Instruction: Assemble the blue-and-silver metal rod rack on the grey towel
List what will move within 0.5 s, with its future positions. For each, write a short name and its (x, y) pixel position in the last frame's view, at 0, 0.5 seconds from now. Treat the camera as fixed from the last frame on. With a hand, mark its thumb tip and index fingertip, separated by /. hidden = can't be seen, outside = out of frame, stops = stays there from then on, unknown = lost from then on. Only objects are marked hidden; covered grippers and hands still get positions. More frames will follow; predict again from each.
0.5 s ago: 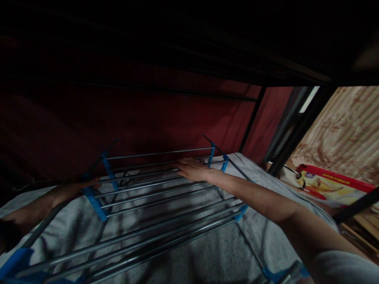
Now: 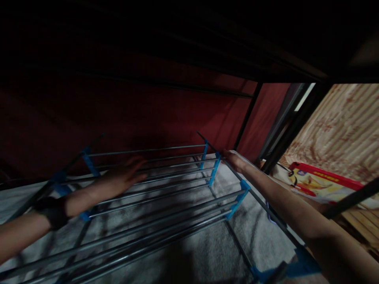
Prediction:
left hand: (144, 172)/(147, 162) (201, 165)/(205, 163)

